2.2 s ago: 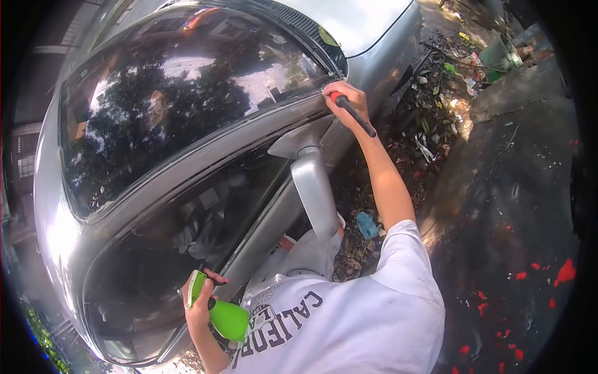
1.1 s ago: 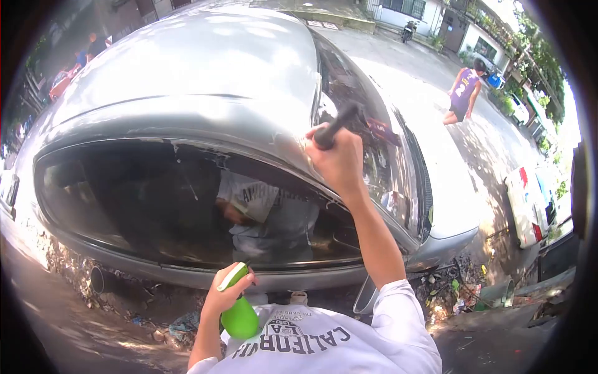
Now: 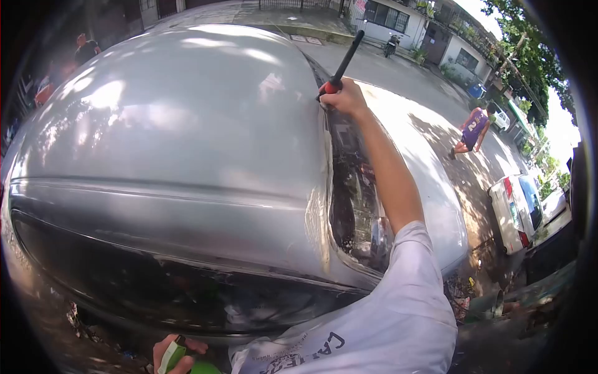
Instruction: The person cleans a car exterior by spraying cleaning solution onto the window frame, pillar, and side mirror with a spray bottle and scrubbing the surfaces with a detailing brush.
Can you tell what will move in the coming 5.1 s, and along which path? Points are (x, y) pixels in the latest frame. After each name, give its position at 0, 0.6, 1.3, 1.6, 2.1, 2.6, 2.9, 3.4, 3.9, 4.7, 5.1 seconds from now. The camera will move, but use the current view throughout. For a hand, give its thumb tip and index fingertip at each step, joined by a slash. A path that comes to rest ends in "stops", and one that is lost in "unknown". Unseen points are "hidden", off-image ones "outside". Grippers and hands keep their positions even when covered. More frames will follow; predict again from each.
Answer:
green spray bottle: (192, 366) (164, 345) outside outside outside outside outside outside outside outside (417, 373)
black and red detailing brush: (342, 67) (328, 60) (361, 112) (387, 234) (499, 271) (529, 292) (371, 364) outside outside (400, 357) (409, 358)
left hand: (192, 360)/(188, 342) (180, 353)/(176, 332) outside/(190, 365) outside outside/(298, 370) outside outside outside outside outside/(374, 372) (426, 373)/(424, 361)
right hand: (324, 99)/(324, 94) (318, 85)/(318, 81) (330, 135)/(326, 127) (334, 244)/(329, 241) (483, 266)/(478, 262) (526, 284)/(528, 271) (356, 359)/(352, 342) outside/(255, 373) outside (399, 353)/(396, 354) (411, 364)/(402, 359)

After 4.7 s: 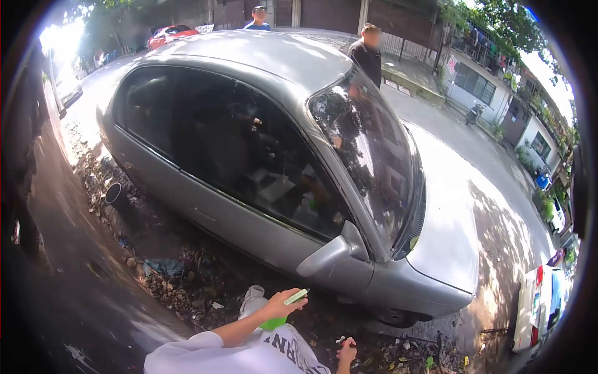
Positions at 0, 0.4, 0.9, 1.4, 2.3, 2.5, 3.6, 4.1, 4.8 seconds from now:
green spray bottle: (277, 319) (350, 334) (354, 366) (404, 362) outside (469, 373) (507, 311) (511, 295) (505, 313)
black and red detailing brush: (348, 344) (356, 351) (368, 360) (413, 353) (455, 372) (473, 369) (509, 307) (512, 290) (507, 308)
yellow-green leaf: (413, 243) (413, 243) (413, 243) (421, 235) (475, 317) hidden hidden hidden hidden
left hand: (308, 301)/(306, 296) (360, 340)/(365, 321) (400, 294)/(401, 285) (419, 236)/(419, 238) (476, 314)/(481, 310) (464, 322)/(466, 318) (487, 286)/(485, 284) (484, 309)/(481, 310) (473, 342)/(469, 343)
right hand: (349, 337)/(346, 339) (351, 333)/(345, 323) (373, 364)/(369, 357) (419, 363)/(418, 353) outside/(458, 372) outside/(475, 369) (512, 308)/(509, 305) (514, 288)/(511, 288) (509, 305)/(505, 306)

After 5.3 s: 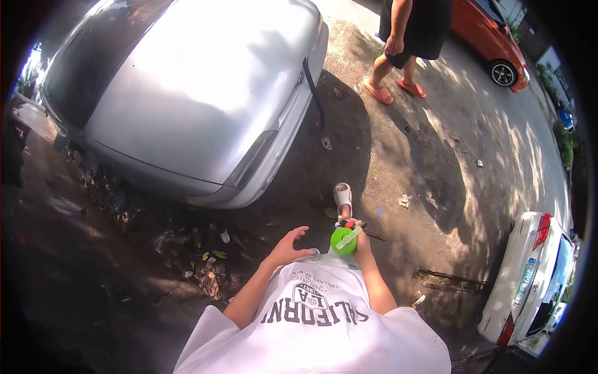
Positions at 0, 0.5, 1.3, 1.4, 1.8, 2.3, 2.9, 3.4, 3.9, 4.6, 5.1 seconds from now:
green spray bottle: (344, 240) (345, 178) (327, 175) (325, 181) (336, 179) (337, 184) (332, 196) (319, 207) (274, 233) (260, 240) (259, 236)
black and red detailing brush: (357, 228) (347, 162) (319, 182) (319, 182) (323, 183) (324, 190) (318, 203) (303, 214) hidden hidden hidden
black rubber trim strip: (313, 92) (313, 92) (305, 78) (305, 74) (298, 83) (284, 107) (268, 132) (254, 150) (245, 162) (254, 150) (255, 143)
left hand: (312, 252)/(304, 228) (353, 173)/(351, 165) (332, 188)/(327, 181) (330, 192)/(324, 186) (340, 189)/(331, 184) (340, 193)/(332, 189) (336, 205)/(327, 203) (320, 219)/(313, 215) (273, 244)/(267, 238) (256, 250)/(250, 246) (256, 244)/(251, 239)
right hand: (359, 221)/(350, 218) (337, 164)/(336, 165) (310, 92)/(317, 79) (306, 87)/(309, 81) (295, 93)/(298, 93) (276, 116)/(279, 119) (266, 131)/(266, 134) (249, 153)/(249, 154) (241, 163)/(239, 163) (241, 165)/(241, 166) (315, 205)/(315, 202)

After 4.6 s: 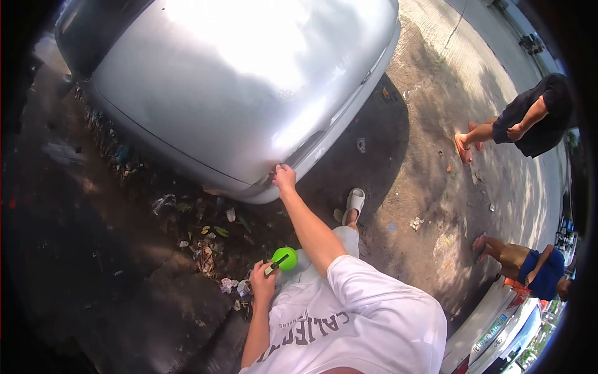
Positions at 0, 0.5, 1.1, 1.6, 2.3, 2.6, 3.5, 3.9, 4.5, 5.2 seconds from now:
green spray bottle: (284, 260) (285, 257) (327, 278) (371, 330) (339, 322) (287, 321) (297, 320) (296, 323) (294, 326) (301, 328)
black and red detailing brush: hidden hidden (369, 275) (385, 325) (402, 321) (395, 324) (378, 331) (376, 331) stops
left hand: (278, 270)/(272, 264) (280, 266)/(275, 259) (325, 282)/(324, 273) (372, 334)/(376, 327) (339, 326)/(336, 317) (291, 324)/(282, 317) (300, 322)/(291, 317) (298, 325)/(289, 317) (302, 328)/(295, 323) (303, 336)/(295, 330)
right hand: (277, 164)/(275, 164) (341, 221)/(341, 216) (368, 282)/(370, 273) (384, 328)/(385, 322) (405, 317)/(403, 316) (380, 329)/(376, 331) (383, 324)/(379, 325) (381, 327)/(378, 326) stops

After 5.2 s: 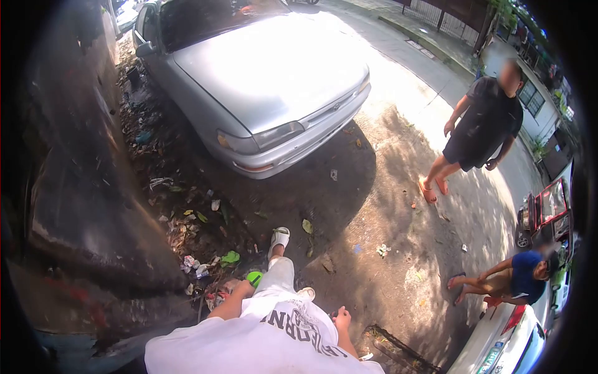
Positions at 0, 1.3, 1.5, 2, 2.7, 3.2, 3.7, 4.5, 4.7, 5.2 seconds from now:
green spray bottle: (254, 280) (245, 267) (246, 266) (257, 267) (273, 267) (239, 299) (252, 276) (245, 277) (242, 291) (265, 262)
black and red detailing brush: (336, 316) hidden hidden hidden (398, 237) (327, 267) (329, 285) (332, 311) (328, 307) (338, 326)
left hand: (255, 289)/(247, 285) (271, 277)/(267, 275) (271, 275)/(267, 273) (262, 277)/(258, 275) (273, 277)/(269, 272) (245, 305)/(239, 305) (257, 279)/(249, 279) (248, 283)/(239, 280) (244, 295)/(234, 293) (271, 261)/(258, 267)
right hand: (343, 305)/(337, 311) (344, 330)/(339, 334) (342, 333)/(336, 336) (349, 319)/(341, 325) (416, 246)/(401, 245) (324, 267)/(322, 269) (345, 354)/(339, 359) (340, 302)/(334, 306) (334, 299)/(329, 302) (344, 317)/(337, 321)

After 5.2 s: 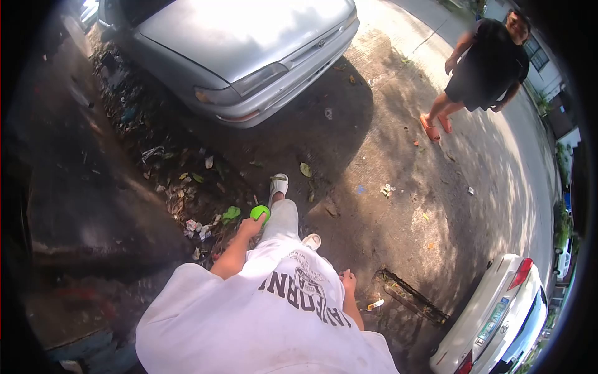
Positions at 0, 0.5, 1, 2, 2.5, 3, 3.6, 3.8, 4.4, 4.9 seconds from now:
green spray bottle: (260, 215) (254, 236) (273, 220) (409, 201) (437, 255) (433, 266) (428, 276) (427, 278) hidden hidden
black and red detailing brush: (343, 277) hidden hidden (427, 254) (428, 268) hidden hidden hidden hidden hidden
left hand: (264, 214)/(254, 221) (257, 232)/(247, 237) (270, 224)/(266, 225) (405, 203)/(407, 204) (433, 255)/(433, 258) (546, 278)/(545, 293) (511, 259)/(508, 263) (492, 236)/(488, 237) (468, 226)/(465, 224) (464, 240)/(460, 238)
right hand: (348, 268)/(342, 272) (343, 260)/(338, 264) (353, 274)/(346, 277) (430, 247)/(427, 247) (431, 262)/(428, 262) (388, 289)/(383, 289) (412, 282)/(405, 284) (438, 275)/(432, 276) (427, 279)/(425, 280) (417, 293)/(414, 293)

